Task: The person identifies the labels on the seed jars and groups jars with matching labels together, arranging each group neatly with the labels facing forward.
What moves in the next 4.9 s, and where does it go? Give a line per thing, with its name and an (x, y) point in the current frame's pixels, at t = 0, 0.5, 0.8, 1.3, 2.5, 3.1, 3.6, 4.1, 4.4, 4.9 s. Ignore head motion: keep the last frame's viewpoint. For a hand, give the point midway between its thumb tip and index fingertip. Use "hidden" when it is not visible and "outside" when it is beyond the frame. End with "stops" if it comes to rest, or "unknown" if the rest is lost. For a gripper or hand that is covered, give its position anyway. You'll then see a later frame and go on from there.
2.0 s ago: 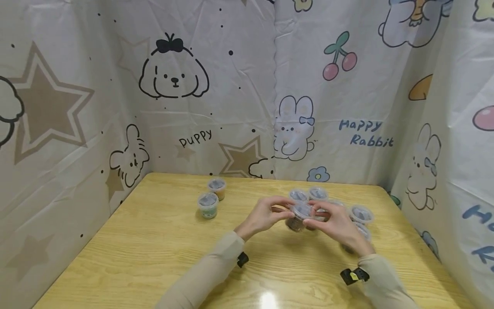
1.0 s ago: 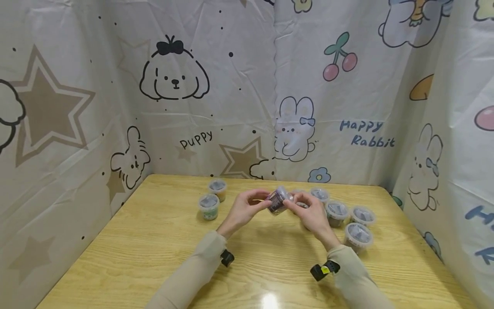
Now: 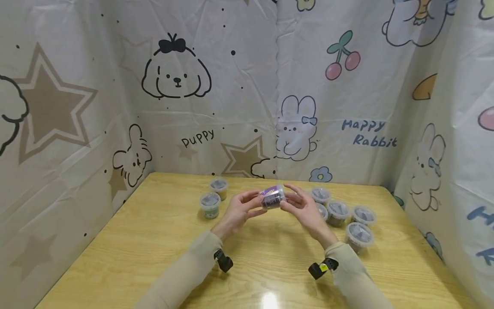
seed jar with purple label: (272, 197) (269, 204) (268, 205) (269, 205) (269, 204) (268, 204) (267, 204) (266, 203) (265, 200) (262, 199)
left hand: (261, 193) (260, 200) (259, 200) (259, 200) (259, 201) (256, 199) stops
right hand: (280, 192) (275, 194) (274, 195) (273, 195) (275, 194) (273, 195) (275, 195) (271, 195) (271, 194) (272, 199)

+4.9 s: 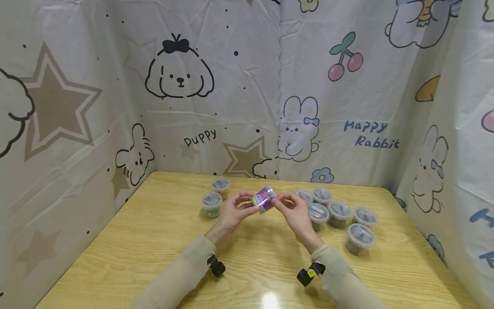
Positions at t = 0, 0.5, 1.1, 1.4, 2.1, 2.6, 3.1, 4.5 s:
seed jar with purple label: (264, 199) (262, 210) (253, 215) (247, 222) (224, 228) (211, 227) (204, 226) (202, 225)
left hand: (255, 200) (254, 199) (248, 201) (242, 209) (216, 221) (205, 223) (195, 224) (193, 224)
right hand: (274, 199) (269, 204) (260, 210) (252, 214) (228, 221) (216, 225) (208, 226) (207, 224)

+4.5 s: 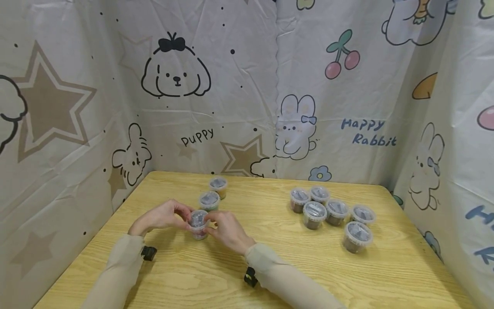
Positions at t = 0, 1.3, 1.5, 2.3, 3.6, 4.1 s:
seed jar with teal label: (314, 215) (314, 215) (314, 215) (314, 215) (309, 216) (298, 213)
left hand: (191, 223) (229, 204) (237, 203) (277, 208) (303, 219) (294, 214)
right hand: (205, 224) (253, 211) (262, 209) (307, 200) (312, 217) (300, 218)

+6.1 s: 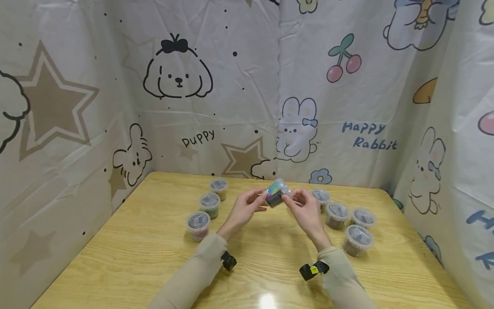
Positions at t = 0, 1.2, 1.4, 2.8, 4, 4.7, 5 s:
seed jar with teal label: (276, 193) (271, 201) (270, 200) (271, 200) (264, 205) (254, 208) (248, 206)
left hand: (266, 192) (261, 198) (260, 196) (262, 200) (259, 193) (253, 201) (245, 202)
right hand: (285, 195) (275, 193) (275, 193) (275, 191) (270, 201) (259, 202) (252, 203)

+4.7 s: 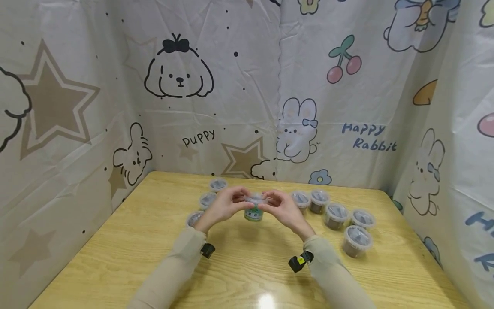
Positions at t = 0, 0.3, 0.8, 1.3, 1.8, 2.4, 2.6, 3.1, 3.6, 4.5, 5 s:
seed jar with teal label: (254, 208) (248, 206) (239, 204) (234, 208) stops
left hand: (253, 201) (245, 202) (235, 204) (230, 208) (230, 208) (230, 207) (230, 205) (241, 203) (263, 204) (294, 204) (295, 203)
right hand: (259, 202) (252, 203) (242, 205) (237, 210) (237, 209) (236, 207) (240, 203) (256, 203) (277, 201) (307, 197) (308, 201)

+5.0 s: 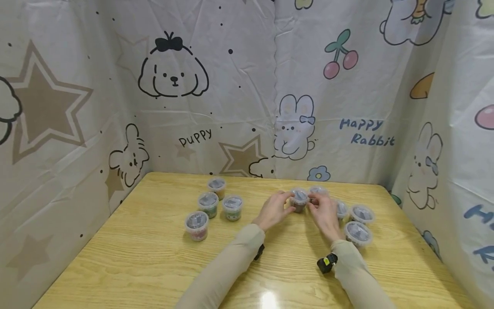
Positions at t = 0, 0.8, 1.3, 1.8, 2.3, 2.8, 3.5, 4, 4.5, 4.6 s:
seed jar with purple label: (299, 201) (292, 203) (287, 204) (279, 199) stops
left hand: (293, 201) (289, 204) (285, 202) (276, 191) (270, 192) (268, 195) stops
right hand: (307, 198) (296, 204) (289, 206) (285, 202) (286, 198) (284, 195) (282, 189) stops

